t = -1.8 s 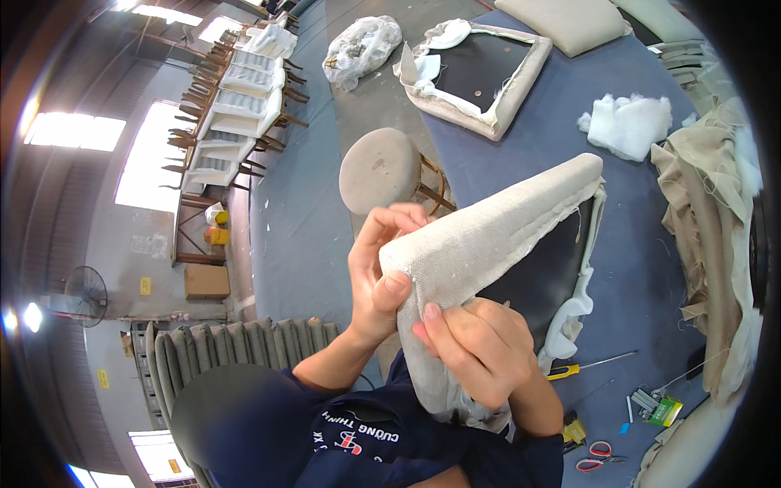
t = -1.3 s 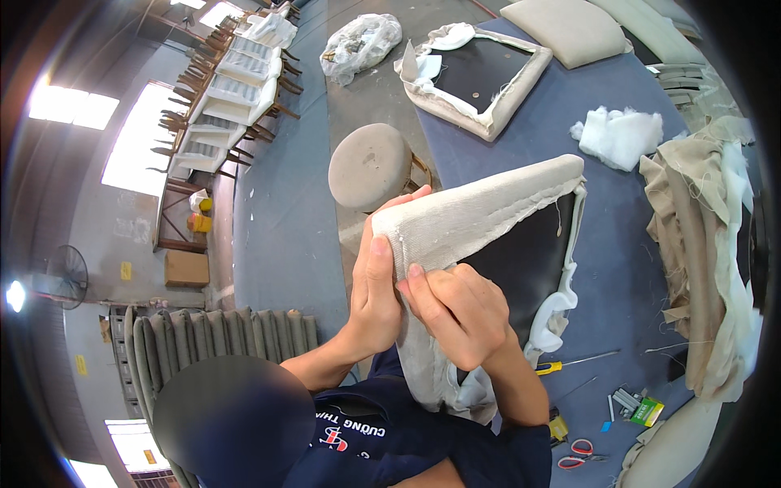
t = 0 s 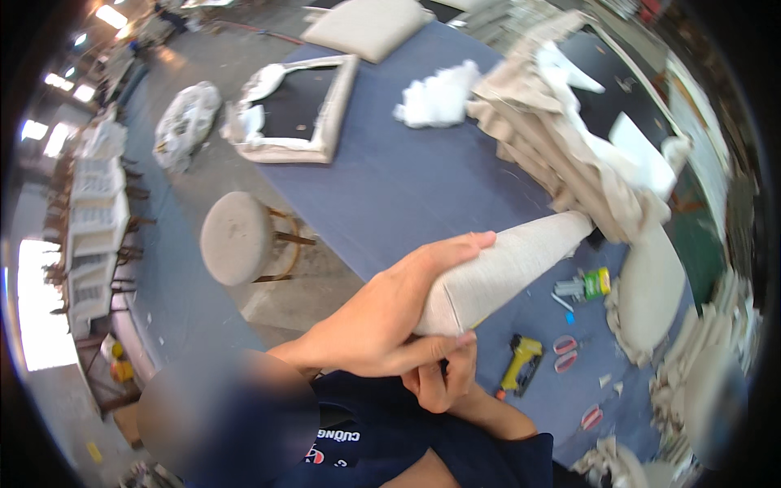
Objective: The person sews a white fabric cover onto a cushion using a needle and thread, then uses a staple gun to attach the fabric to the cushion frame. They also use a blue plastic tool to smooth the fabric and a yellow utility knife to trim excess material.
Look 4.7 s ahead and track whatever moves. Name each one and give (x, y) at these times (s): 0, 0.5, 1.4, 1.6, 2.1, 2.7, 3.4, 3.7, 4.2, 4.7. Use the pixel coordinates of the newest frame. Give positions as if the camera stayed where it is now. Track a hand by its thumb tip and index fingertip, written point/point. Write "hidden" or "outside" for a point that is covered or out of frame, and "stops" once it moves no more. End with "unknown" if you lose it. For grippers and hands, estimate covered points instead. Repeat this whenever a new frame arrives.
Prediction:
beige fabric-covered seat cushion: (503, 271) (529, 361) (575, 382) (580, 383) (597, 372) (568, 364) (560, 357) (559, 354) (556, 353) (551, 352)
small blue plastic tool: (570, 318) (570, 318) (570, 318) (573, 327) (585, 358) (605, 434) (608, 431) stops
left hand: (461, 334)/(479, 243) (506, 438)/(558, 369) (519, 435)/(547, 361) (532, 429)/(569, 370) (564, 422)/(610, 370) (568, 430)/(607, 382) (573, 432)/(609, 385) (573, 433)/(610, 381) stops
right hand: (404, 346)/(416, 330) (436, 385)/(457, 372) (579, 349)/(587, 342) (566, 318)/(574, 307) (591, 336)/(597, 333) (602, 432)/(620, 425) (607, 431)/(624, 419) (608, 428)/(625, 419) stops

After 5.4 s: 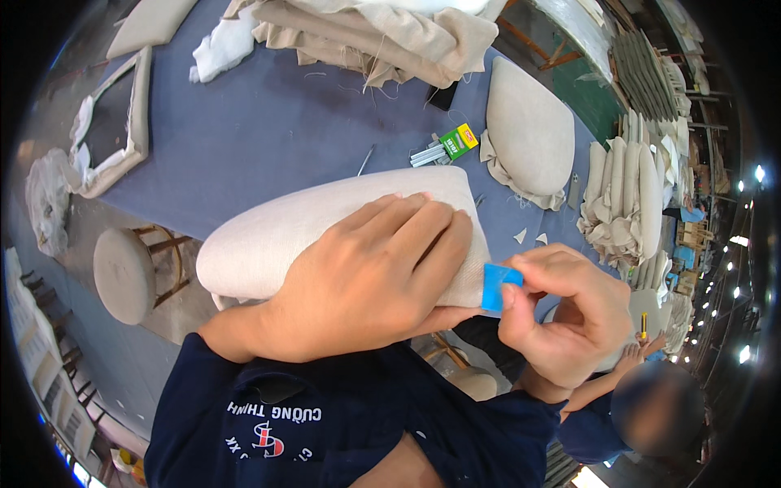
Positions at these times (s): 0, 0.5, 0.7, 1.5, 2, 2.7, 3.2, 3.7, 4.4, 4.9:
beige fabric-covered seat cushion: (330, 220) (317, 229) (319, 226) (321, 223) (325, 221) (400, 191) (236, 186) (195, 186) (189, 206) (179, 206)
small blue plastic tool: (500, 287) (510, 281) (510, 281) (509, 284) (509, 283) (473, 177) (445, 192) stops
left hand: (462, 312)/(461, 219) (446, 316)/(455, 224) (449, 313)/(455, 224) (464, 315)/(459, 217) (459, 311)/(455, 217) (330, 223)/(323, 125) (164, 131)/(162, 126) (115, 181)/(117, 173) (96, 203)/(104, 185) (100, 229)/(105, 196)
right hand: (501, 280)/(519, 259) (513, 275)/(531, 255) (509, 274)/(531, 254) (504, 277)/(526, 260) (501, 277)/(524, 258) (482, 175)/(485, 175) (337, 178)/(334, 162) (137, 227)/(127, 197) (120, 226)/(106, 214) (123, 238)/(104, 229)

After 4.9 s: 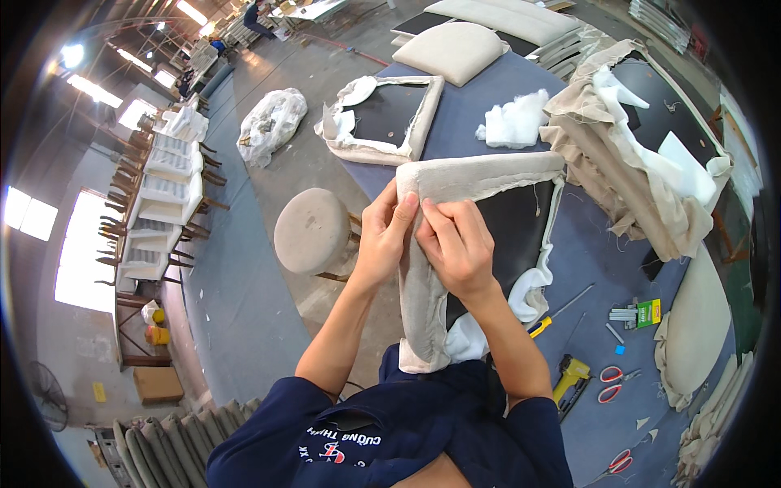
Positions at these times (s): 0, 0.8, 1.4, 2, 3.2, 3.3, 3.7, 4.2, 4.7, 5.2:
beige fabric-covered seat cushion: (494, 238) (494, 238) (491, 244) (494, 249) (486, 261) (486, 262) (488, 268) (491, 275) (468, 275) (518, 275)
yellow pneumatic staple gun: (570, 384) (570, 384) (570, 384) (569, 385) (500, 346) (499, 348) (498, 352) (503, 367) (555, 358) (579, 387)
left hand: (411, 194)/(421, 175) (404, 189)/(418, 175) (419, 178)/(416, 178) (412, 211)/(408, 187) (429, 291)/(431, 217) (428, 292)/(433, 217) unknown
right hand: (426, 218)/(428, 200) (422, 227)/(420, 197) (405, 253)/(411, 221) (554, 386)/(569, 378) (458, 360)/(479, 292) (457, 362)/(479, 295) (457, 364)/(481, 298) (458, 375)/(471, 320) (545, 369)/(564, 339) (566, 386)/(589, 372)

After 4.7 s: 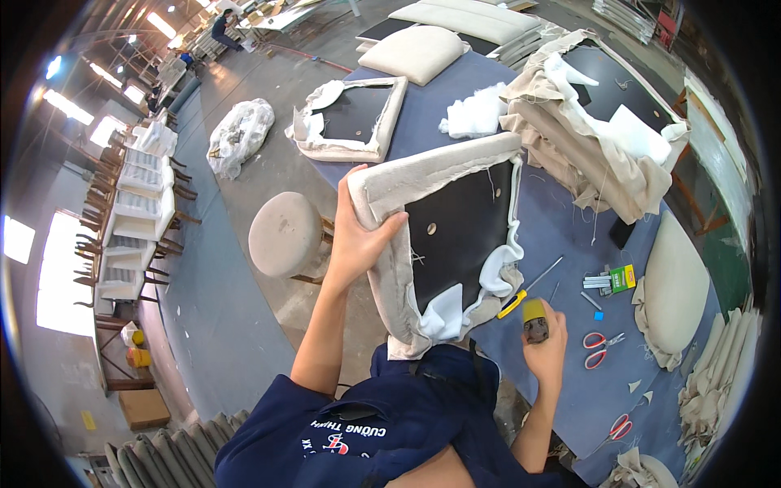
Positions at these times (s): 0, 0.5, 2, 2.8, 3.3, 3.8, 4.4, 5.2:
beige fabric-covered seat cushion: (442, 238) (488, 230) (499, 205) (504, 210) (498, 202) (493, 202) stops
yellow pneumatic staple gun: (536, 322) (566, 351) (464, 215) (462, 206) (443, 195) (427, 190) (428, 214) (430, 193)
left hand: (404, 218)/(373, 169) (439, 249)/(417, 179) (461, 125)/(453, 121) (444, 163)/(465, 122) (443, 163)/(474, 124) (424, 175)/(473, 128) (443, 140)/(459, 121) (436, 159)/(467, 125)
right hand: (528, 334)/(542, 302) (551, 352)/(572, 337) (450, 224)/(470, 189) (447, 201)/(470, 172) (441, 201)/(467, 173) (426, 205)/(454, 172) (426, 218)/(454, 189) (429, 199)/(459, 166)

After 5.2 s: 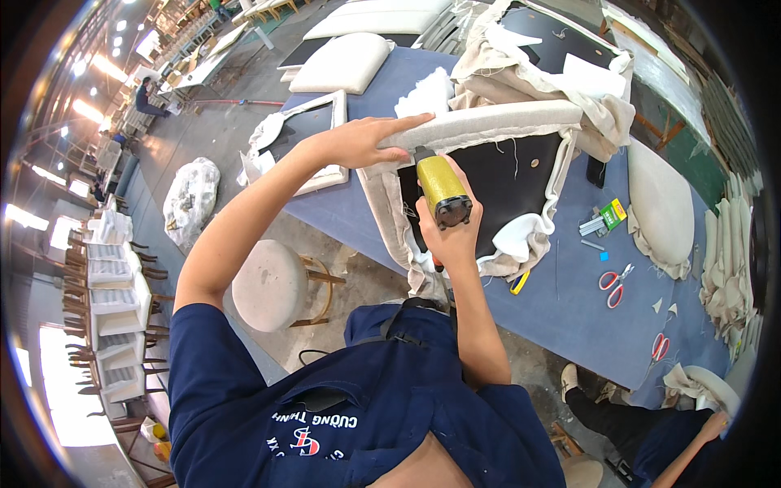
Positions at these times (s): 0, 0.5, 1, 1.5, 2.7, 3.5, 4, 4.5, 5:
beige fabric-covered seat cushion: (478, 185) (478, 186) (477, 186) (474, 184) (467, 181) (473, 180) (481, 180) (473, 182) (494, 204)
yellow pneumatic staple gun: (441, 192) (424, 189) (429, 200) (459, 214) (378, 182) (349, 188) (379, 183) (504, 305) (595, 306)
left hand: (413, 158)/(432, 115) (396, 162)/(436, 114) (393, 145)/(410, 121) (396, 122)/(407, 118) (383, 171)/(426, 123) (397, 189)/(401, 135) (411, 179)/(411, 123) (417, 169)/(402, 130) (421, 187)/(402, 157)
right hand: (420, 201)/(440, 159) (407, 206)/(428, 161) (420, 214)/(438, 173) (429, 221)/(447, 185) (394, 212)/(406, 169) (400, 235)/(416, 189) (402, 207)/(417, 166) (522, 337)/(539, 308) (570, 317)/(588, 291)

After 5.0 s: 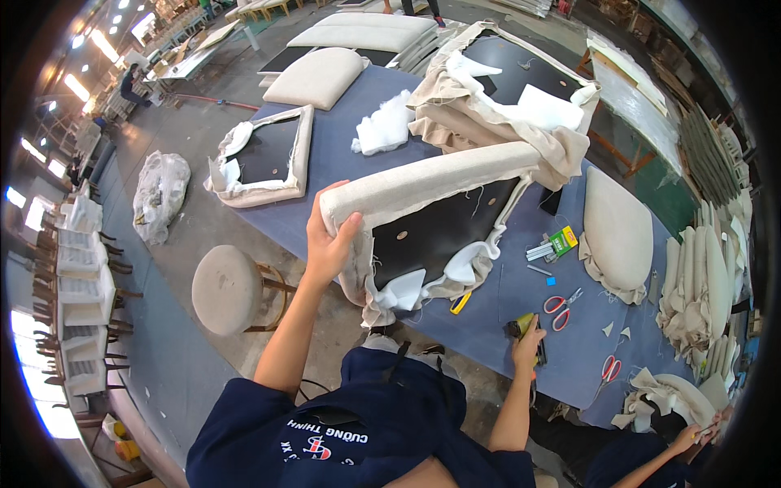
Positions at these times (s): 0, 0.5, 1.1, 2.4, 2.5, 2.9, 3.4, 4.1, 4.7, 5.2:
beige fabric-covered seat cushion: (427, 232) (492, 242) (529, 234) (544, 261) (542, 259) (544, 260) (550, 256) (580, 251) (579, 253) (582, 263)
small blue plastic tool: (550, 281) (550, 281) (550, 281) (550, 281) (550, 281) (550, 281) (550, 281) (550, 281) (602, 302) (641, 286)
yellow pneumatic staple gun: (526, 332) (544, 325) (543, 335) (543, 335) (543, 335) (543, 335) (543, 335) (543, 335) (543, 335) hidden
yellow-handled screwdriver: (463, 300) (463, 300) (461, 307) (657, 303) (628, 297) (662, 313) (667, 313) (578, 324) stops
left hand: (359, 213)/(345, 184) (417, 290)/(394, 265) (499, 287)/(487, 227) (547, 309)/(543, 244) (545, 310)/(542, 244) (545, 309)/(545, 243) (552, 310)/(548, 239) (555, 288)/(539, 224) (570, 290)/(582, 238) (587, 312)/(595, 265)
right hand: (517, 339)/(536, 314) (528, 324)/(534, 315) (450, 288)/(459, 286) (659, 314)/(666, 281) (631, 310)/(645, 279) (654, 311)/(665, 283) (674, 308)/(672, 288) (556, 294)/(561, 297) (594, 299)/(596, 298) (617, 309)/(634, 296)

